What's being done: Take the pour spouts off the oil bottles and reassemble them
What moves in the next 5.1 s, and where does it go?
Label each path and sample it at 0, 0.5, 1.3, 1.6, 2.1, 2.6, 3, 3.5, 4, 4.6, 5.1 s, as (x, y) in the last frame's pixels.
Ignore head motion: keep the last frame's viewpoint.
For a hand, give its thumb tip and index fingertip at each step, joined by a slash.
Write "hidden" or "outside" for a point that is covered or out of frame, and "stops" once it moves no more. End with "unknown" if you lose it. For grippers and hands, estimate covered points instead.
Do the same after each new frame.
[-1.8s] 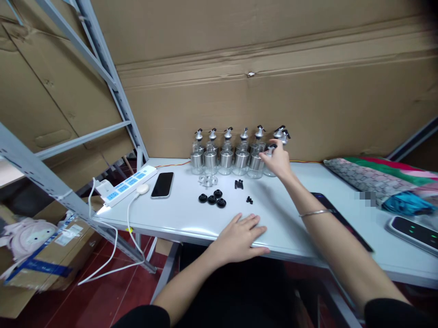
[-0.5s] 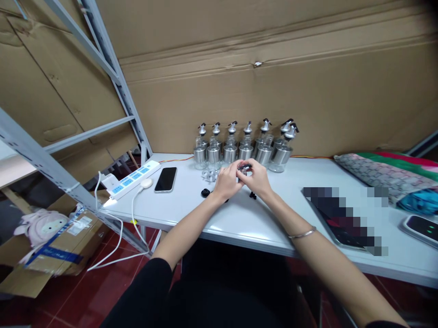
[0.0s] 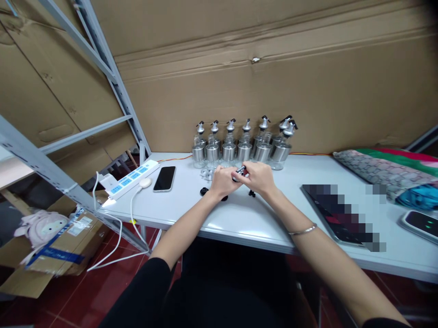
silver pour spout body: (240, 173) (238, 179) (229, 170) (231, 171) stops
black spout lever cap: (244, 170) (242, 173) (247, 179) (250, 179) hidden hidden hidden hidden hidden hidden hidden
tiny black spout plug: hidden hidden hidden hidden hidden hidden (242, 179) (250, 186) (248, 189) (246, 194) (246, 194)
left hand: (242, 179)/(238, 179) (242, 181)/(237, 184) (235, 169)/(229, 174) (235, 170)/(230, 175) (244, 173)/(232, 181) (244, 169)/(238, 185) (244, 173)/(234, 177) stops
right hand: (232, 171)/(245, 176) (233, 171)/(245, 178) (245, 174)/(248, 174) (245, 172)/(247, 172) (242, 160)/(239, 167) (237, 165)/(242, 173) (241, 176)/(245, 182) (244, 184)/(251, 188) (244, 190)/(252, 193) (244, 195)/(248, 194) (244, 197)/(247, 194)

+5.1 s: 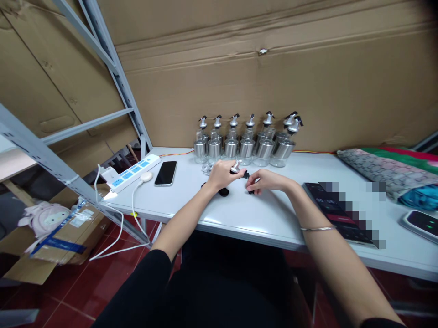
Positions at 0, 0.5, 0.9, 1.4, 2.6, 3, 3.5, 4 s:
silver pour spout body: (235, 169) (236, 167) (238, 162) (238, 158) (237, 160) (232, 154) (236, 157) (236, 162)
left hand: (245, 169)/(235, 174) (247, 167)/(237, 169) (244, 166)/(241, 155) (243, 163)/(240, 152) (240, 165)/(237, 156) (228, 155)/(227, 154) (239, 165)/(238, 152) (243, 168)/(238, 159)
right hand: (245, 192)/(248, 190) (240, 170)/(241, 176) (241, 154)/(238, 165) (240, 151)/(243, 159) (239, 151)/(241, 164) (237, 159)/(240, 159) (241, 155)/(242, 157) (239, 154)/(242, 167)

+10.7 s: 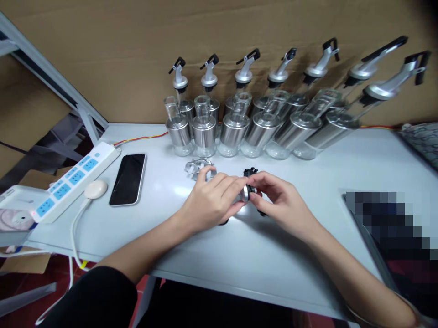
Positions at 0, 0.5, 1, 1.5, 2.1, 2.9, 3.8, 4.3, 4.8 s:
silver pour spout body: (244, 193) (239, 200) (235, 193) (243, 204) (236, 209) (230, 197) (237, 190) (236, 192) (231, 183)
black ribbed rubber stopper: (250, 191) (251, 201) (247, 193) (247, 200) (247, 208) (247, 202) (246, 191) (248, 194) (254, 190)
left hand: (245, 198)/(247, 182) (252, 212)/(247, 193) (251, 210)/(246, 187) (253, 206)/(247, 193) (260, 225)/(246, 204) (249, 211)/(234, 199) (247, 202)/(246, 183) (252, 208)/(242, 185) (243, 190)/(238, 183)
right hand: (246, 195)/(245, 188) (251, 207)/(250, 201) (250, 190)/(246, 189) (244, 187)/(249, 206) (243, 196)/(256, 219) (248, 205)/(244, 205) (247, 190)/(245, 195) (251, 197)/(252, 198) (263, 194)/(261, 187)

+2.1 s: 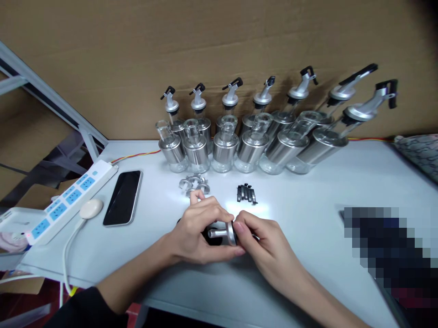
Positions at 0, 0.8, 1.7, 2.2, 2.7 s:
silver pour spout body: (224, 233) (219, 221) (227, 212) (227, 214) (220, 205)
black ribbed rubber stopper: (236, 232) (236, 226) (237, 212) (239, 216) (243, 213)
left hand: (247, 253)/(234, 228) (236, 237)/(223, 223) (237, 225)/(235, 205) (241, 233)/(233, 207) (231, 213)/(228, 204)
right hand: (231, 220)/(246, 244) (236, 230)/(232, 231) (237, 212)/(236, 216) (241, 219)/(242, 220) (252, 217)/(246, 212)

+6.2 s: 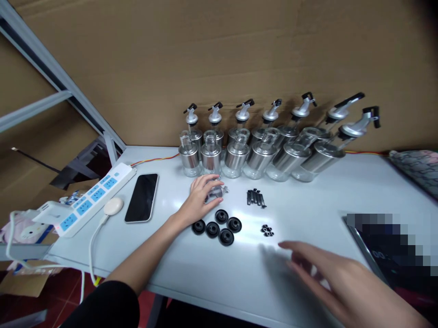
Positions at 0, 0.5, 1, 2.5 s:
silver pour spout body: (215, 191) (211, 184) (222, 184) (223, 180)
steel-sleeved glass oil bottle with spout: (320, 158) (320, 158) (320, 158) (352, 158)
left hand: (222, 198)/(224, 186) (204, 197)/(210, 174) (217, 198)/(218, 178) (220, 216)/(231, 209)
right hand: (288, 255)/(276, 244) (263, 200)/(255, 204) (245, 220)/(237, 195) (380, 119)/(386, 119)

